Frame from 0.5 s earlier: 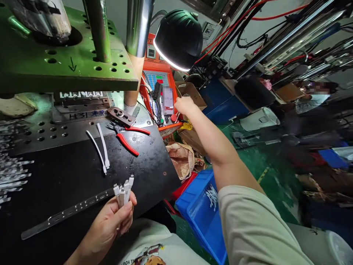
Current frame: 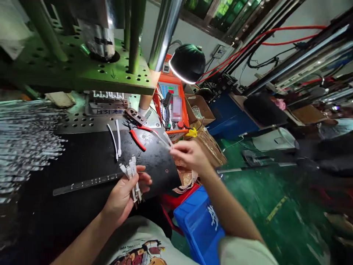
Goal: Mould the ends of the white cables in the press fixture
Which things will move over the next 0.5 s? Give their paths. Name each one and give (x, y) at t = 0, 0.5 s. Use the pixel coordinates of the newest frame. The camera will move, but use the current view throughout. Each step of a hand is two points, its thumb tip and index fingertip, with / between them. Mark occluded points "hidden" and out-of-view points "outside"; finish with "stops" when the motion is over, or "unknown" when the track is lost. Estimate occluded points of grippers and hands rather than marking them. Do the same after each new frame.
bundle of short white cables: (133, 179) (143, 195)
single short white cable: (161, 138) (154, 182)
left hand: (141, 172)/(144, 169) (155, 196)/(155, 185)
right hand: (169, 150)/(171, 155) (150, 196)/(155, 209)

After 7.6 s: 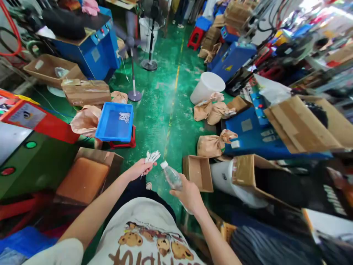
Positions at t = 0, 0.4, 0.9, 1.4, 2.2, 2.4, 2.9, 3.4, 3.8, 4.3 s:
bundle of short white cables: (151, 160) (160, 107) (158, 71) (146, 35) (157, 6) (147, 8) (130, 11) (112, 2) (104, 4) (103, 7)
clear plastic bottle with white and green cap: (173, 179) (173, 117) (176, 74) (176, 15) (147, 5) (131, 5) (100, 5) stops
pink cloth: (90, 7) (90, 7) (90, 7) (90, 7) (90, 7) (90, 7) (90, 7) (97, 10) outside outside
left hand: (155, 164)/(156, 166) (164, 106)/(165, 110) (161, 69)/(161, 76) (148, 31)/(150, 41) (159, 2)/(160, 10) (149, 3)/(150, 11) (130, 6)/(131, 15) outside/(114, 6) (104, 0)/(106, 7) (104, 4)/(106, 9)
right hand: (173, 192)/(177, 177) (176, 124)/(179, 118) (175, 78)/(176, 75) (171, 19)/(174, 19) (147, 7)/(145, 5) (134, 9)/(130, 6) (103, 9)/(98, 5) (103, 14)/(100, 14) outside outside/(103, 2)

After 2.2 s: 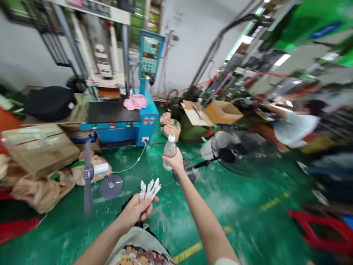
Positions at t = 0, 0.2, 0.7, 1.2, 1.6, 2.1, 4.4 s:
bundle of short white cables: (149, 191) (144, 163) (128, 136) (131, 110) (131, 104) (134, 104) hidden
clear plastic bottle with white and green cap: (170, 152) (147, 130) (114, 103) stops
left hand: (152, 196)/(156, 201) (148, 164)/(152, 169) (132, 133)/(134, 138) (135, 106)/(136, 112) (135, 102)/(136, 106) (137, 103)/(137, 107) unknown
right hand: (162, 156)/(169, 148) (142, 137)/(147, 129) (112, 108)/(116, 102) (131, 108)/(128, 106) (139, 96)/(139, 98) (135, 98)/(136, 102) (136, 102)/(136, 105)

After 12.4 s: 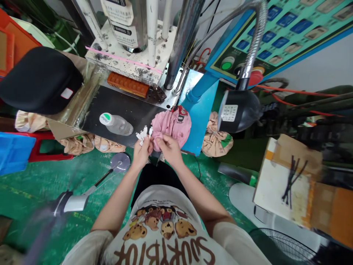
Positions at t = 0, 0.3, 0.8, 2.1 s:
bundle of short white cables: (143, 136) (147, 141) (147, 149) (144, 155)
left hand: (147, 136)/(152, 142) (154, 143)/(153, 147) (154, 153)/(151, 158) (150, 157)/(148, 168)
right hand: (158, 138)/(162, 146) (152, 139)/(159, 147) (154, 160)/(156, 163) (151, 161)/(149, 164)

